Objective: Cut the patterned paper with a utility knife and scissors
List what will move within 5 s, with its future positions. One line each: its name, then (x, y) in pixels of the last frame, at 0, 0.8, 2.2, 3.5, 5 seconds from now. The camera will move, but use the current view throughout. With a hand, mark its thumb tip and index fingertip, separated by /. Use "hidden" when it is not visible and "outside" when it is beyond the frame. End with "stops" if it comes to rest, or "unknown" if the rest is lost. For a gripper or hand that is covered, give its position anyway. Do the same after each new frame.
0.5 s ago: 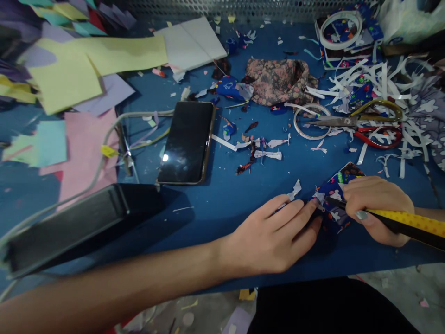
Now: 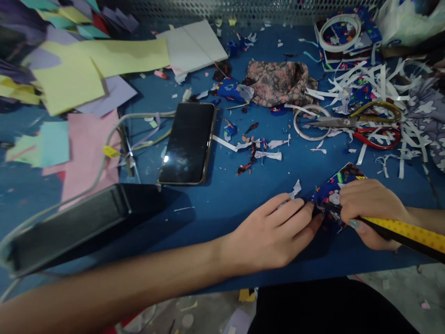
yellow and black utility knife: (396, 231) (405, 230) (402, 235) (393, 244) (394, 233)
right hand: (347, 219)/(352, 229) (348, 213)/(357, 228) (352, 221)/(363, 234) (337, 216)/(344, 227) (339, 213)/(347, 224)

